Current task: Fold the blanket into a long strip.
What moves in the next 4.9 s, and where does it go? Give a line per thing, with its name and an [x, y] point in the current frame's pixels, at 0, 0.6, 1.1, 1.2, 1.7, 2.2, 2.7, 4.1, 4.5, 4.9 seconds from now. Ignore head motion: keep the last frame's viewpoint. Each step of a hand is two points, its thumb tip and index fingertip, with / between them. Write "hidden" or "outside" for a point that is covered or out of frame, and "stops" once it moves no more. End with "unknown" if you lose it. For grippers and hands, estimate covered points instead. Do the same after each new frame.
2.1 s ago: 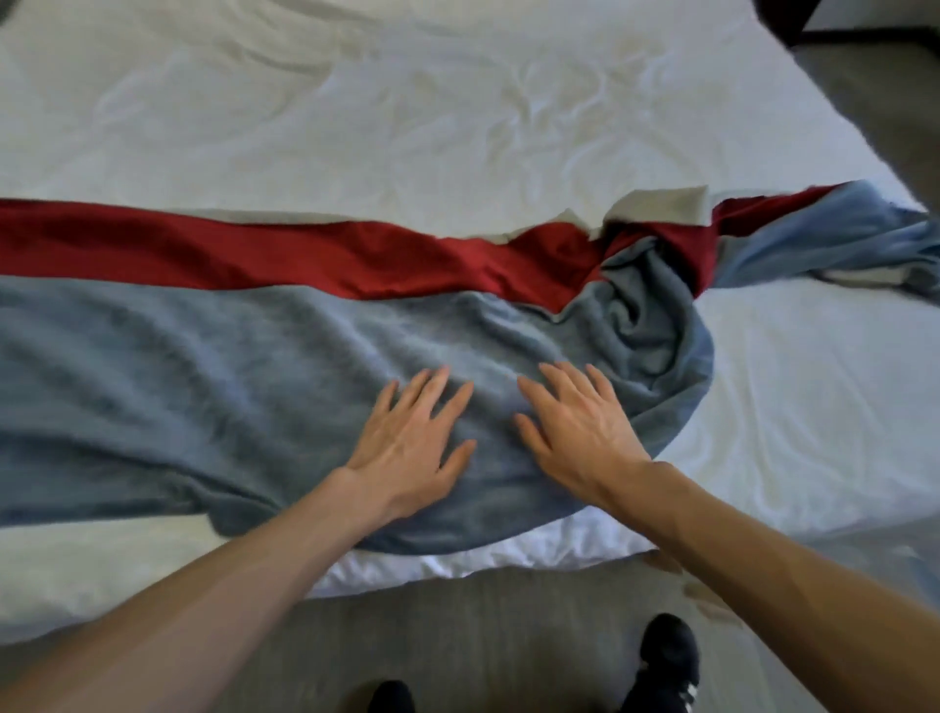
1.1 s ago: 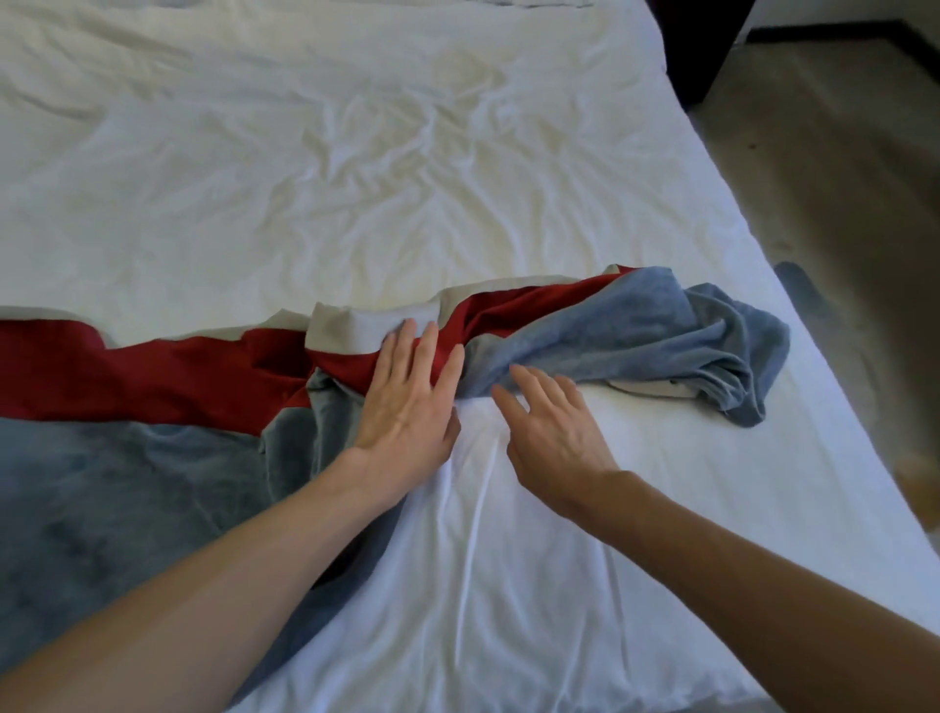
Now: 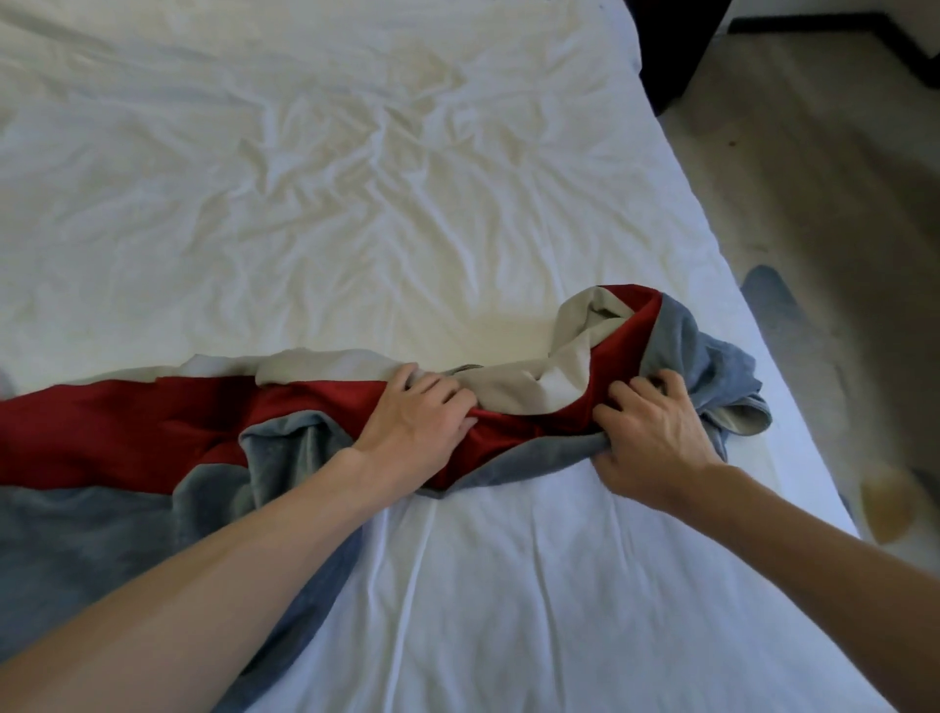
blue-gray blanket with red stripe: [286, 463] [241, 444] [225, 467] [232, 468] [272, 489] [264, 460] [301, 421] [302, 528] [353, 570] [427, 558]
left hand: [471, 411]/[461, 408] [403, 383]/[398, 358] [395, 404]/[384, 371] [404, 409]/[393, 384] [438, 490]/[433, 474] [409, 426]/[408, 381] [422, 406]/[405, 334] [497, 538]/[490, 537] [527, 606]/[514, 540] [586, 621]/[596, 589]
right hand: [598, 450]/[612, 443] [546, 328]/[555, 337] [506, 326]/[500, 299] [503, 395]/[493, 380] [558, 447]/[535, 438] [521, 455]/[490, 436] [488, 370]/[473, 316] [579, 481]/[571, 469] [658, 605]/[677, 596] [705, 592]/[688, 555]

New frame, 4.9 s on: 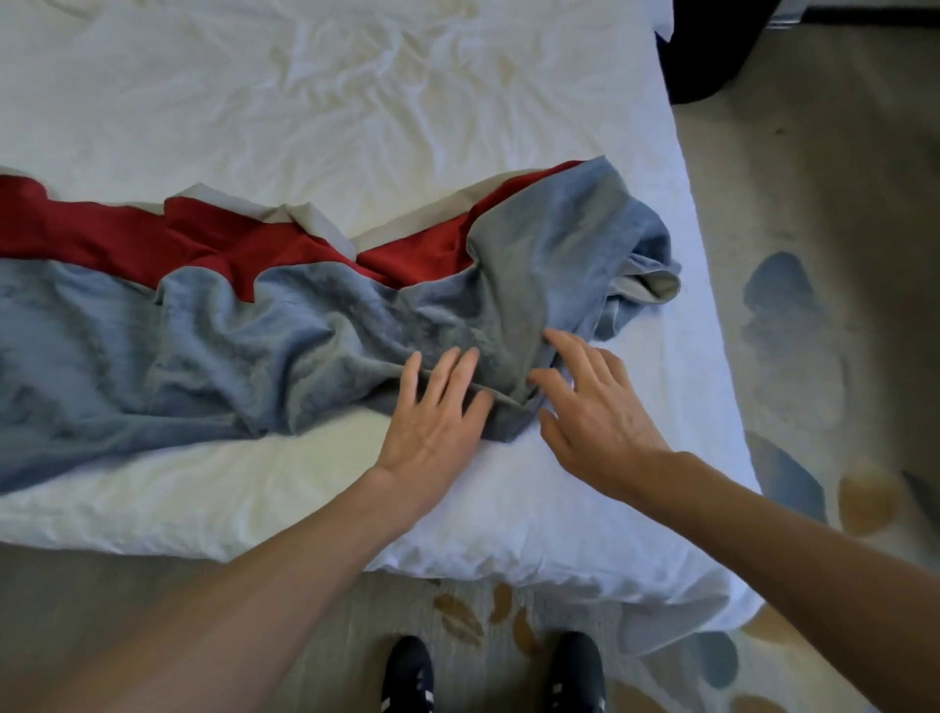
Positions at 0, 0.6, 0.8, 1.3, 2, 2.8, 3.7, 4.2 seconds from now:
blue-gray blanket with red stripe: [316, 323] [371, 305] [339, 307] [337, 313] [416, 374] [453, 417] [492, 362] [477, 342]
left hand: [452, 425]/[467, 402] [510, 357]/[477, 347] [503, 354]/[472, 345] [525, 393]/[517, 371] [541, 509]/[563, 477] [638, 516]/[620, 469] [637, 290]/[600, 246] [620, 268]/[573, 250]
right hand: [554, 411]/[546, 380] [582, 374]/[571, 316] [569, 354]/[557, 294] [574, 365]/[600, 380] [638, 486]/[665, 490] [698, 519]/[683, 488] [709, 293]/[672, 238] [657, 286]/[645, 264]

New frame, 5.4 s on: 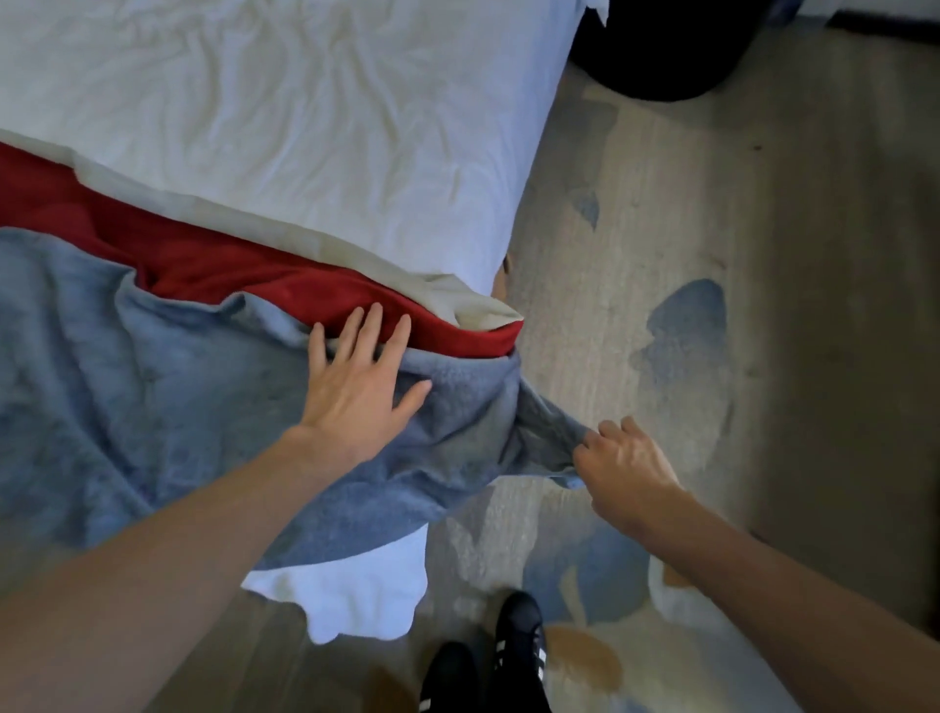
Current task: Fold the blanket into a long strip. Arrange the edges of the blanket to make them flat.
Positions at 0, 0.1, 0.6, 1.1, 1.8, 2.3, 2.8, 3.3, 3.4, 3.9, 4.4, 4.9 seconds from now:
blue-gray blanket with red stripe: [228, 375] [233, 380] [290, 416] [287, 412] [253, 371] [224, 328] [240, 312] [270, 287] [272, 288] [256, 293] [189, 281] [79, 311]
left hand: [425, 380]/[399, 320] [424, 391]/[402, 328] [448, 438]/[437, 373] [446, 431]/[439, 373] [390, 318]/[402, 309] [380, 284]/[379, 286] [377, 233]/[399, 233] [424, 193]/[416, 179] [409, 205]/[403, 189] [387, 203]/[383, 172] [331, 216]/[311, 167] [135, 292]/[99, 261]
right hand: [596, 469]/[585, 467] [605, 494]/[595, 490] [640, 583]/[624, 573] [618, 578]/[603, 564] [495, 398]/[482, 378] [432, 340]/[424, 308] [435, 281]/[442, 296] [494, 246]/[492, 252] [505, 241]/[503, 247] [440, 256]/[465, 225] [370, 243]/[383, 206] [247, 222]/[257, 199]

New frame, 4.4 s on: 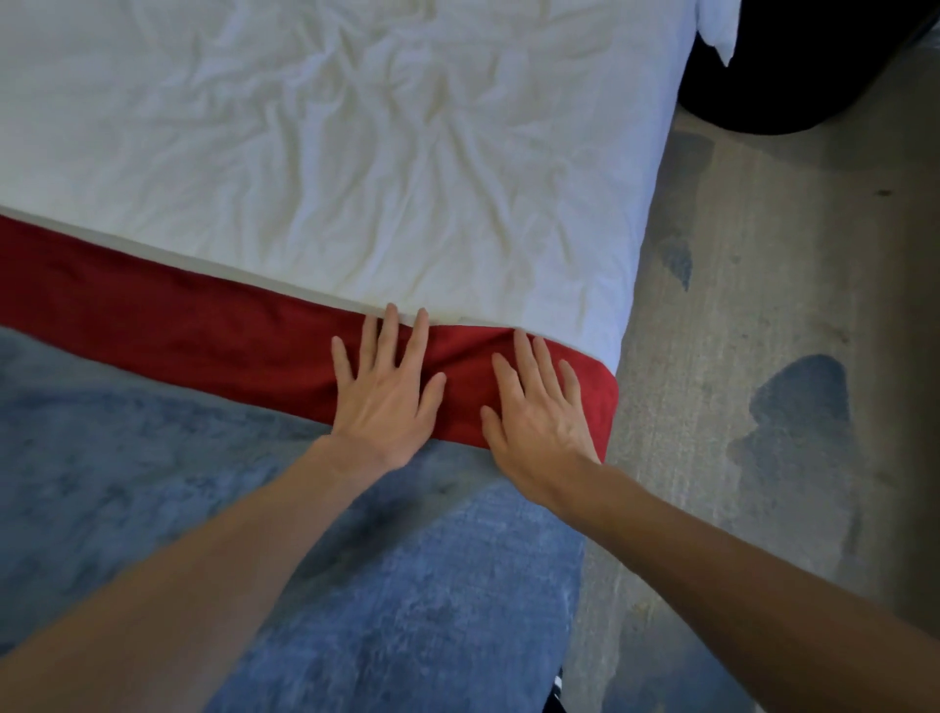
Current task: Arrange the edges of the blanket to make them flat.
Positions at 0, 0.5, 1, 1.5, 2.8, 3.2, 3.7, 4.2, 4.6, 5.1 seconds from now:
blue-gray blanket with red stripe: [272, 470] [156, 482] [170, 456] [184, 449] [216, 419] [202, 392] [215, 381] [205, 387] [216, 378] [174, 358]
left hand: [440, 368]/[417, 305] [205, 452]/[166, 411] [122, 523]/[73, 497] [140, 536]/[83, 528] [139, 529]/[55, 534] [144, 520]/[89, 527] [166, 508]/[72, 523] [183, 488]/[93, 492] [189, 478]/[108, 479] [206, 466]/[129, 457]
right hand: [486, 404]/[500, 349] [336, 368]/[347, 332] [279, 304]/[292, 284] [306, 286]/[309, 291] [258, 319]/[243, 277] [281, 225]/[303, 218] [295, 198]/[318, 203] [297, 216]/[317, 209] [300, 205]/[322, 208] [260, 294]/[245, 253]

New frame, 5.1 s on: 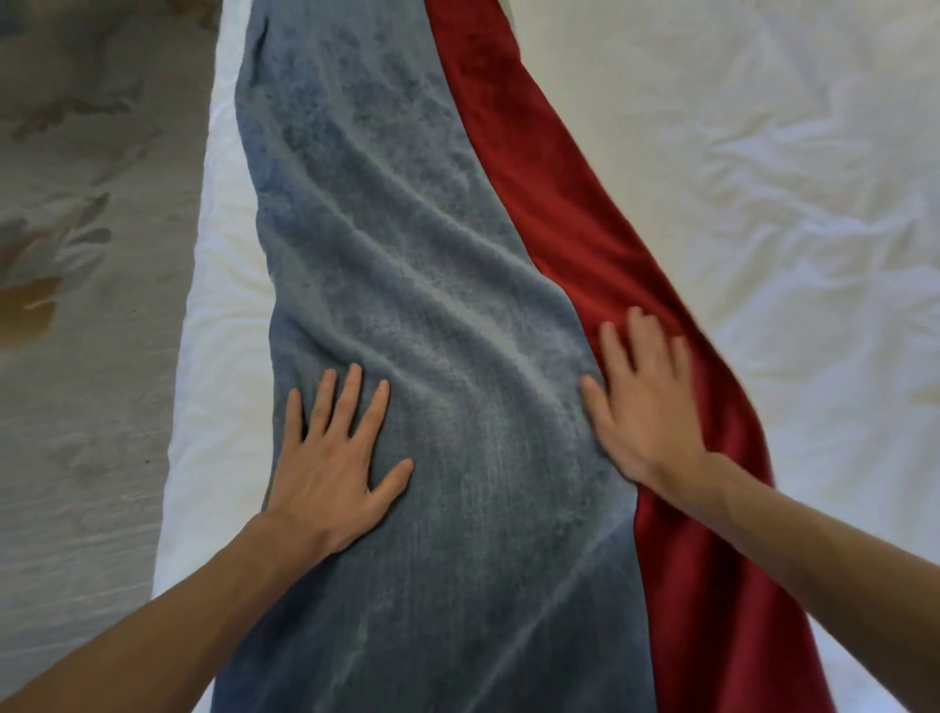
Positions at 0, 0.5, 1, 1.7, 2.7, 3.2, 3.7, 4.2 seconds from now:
blue-gray blanket with red stripe: [485, 368] [485, 368] [485, 368] [485, 368] [398, 336] [385, 328] [402, 327] [404, 314]
left hand: [410, 455]/[382, 379] [407, 459]/[381, 392] [402, 475]/[380, 411] [414, 472]/[394, 403] [281, 402]/[289, 394] [239, 386]/[268, 383] [265, 325]/[290, 321] [249, 302]/[263, 317]
right hand: [588, 377]/[613, 328] [559, 390]/[580, 341] [553, 404]/[593, 365] [404, 568]/[455, 513] [255, 500]/[283, 483] [214, 433]/[248, 417] [241, 407]/[258, 379] [221, 407]/[213, 390]

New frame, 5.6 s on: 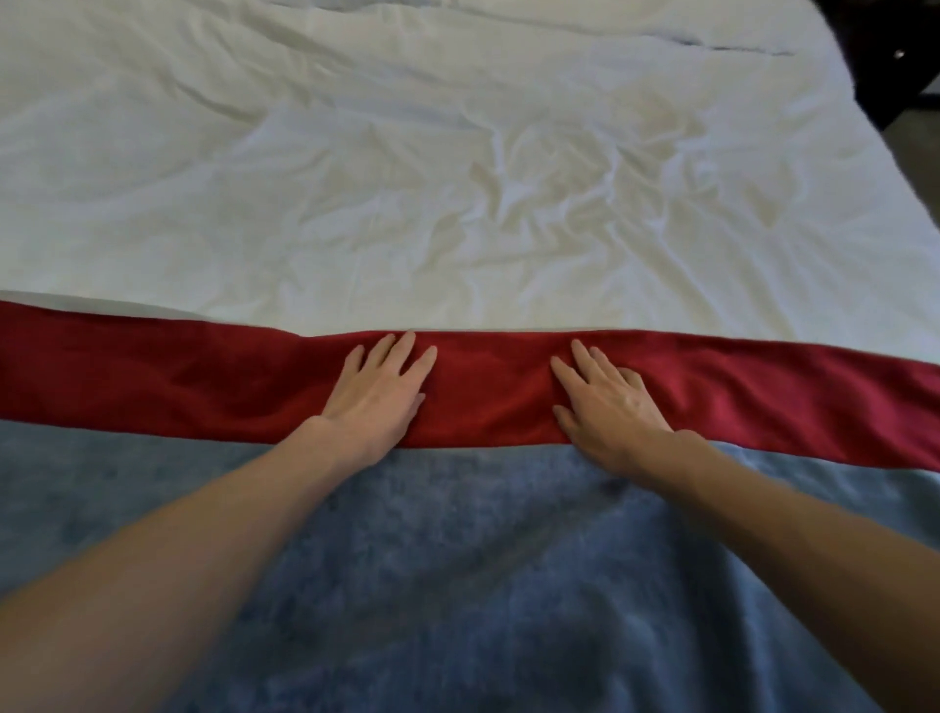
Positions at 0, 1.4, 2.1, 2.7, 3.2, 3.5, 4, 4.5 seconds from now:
blue-gray blanket with red stripe: [470, 515] [452, 563] [337, 599] [330, 626] [331, 646] [318, 655] [225, 606] [225, 606]
left hand: [421, 384]/[430, 338] [409, 471]/[407, 430] outside outside outside outside [100, 711]/[124, 604] [25, 448]/[48, 384]
right hand: [552, 401]/[553, 351] [462, 484]/[483, 424] outside outside outside outside outside/[210, 652] [99, 477]/[134, 416]

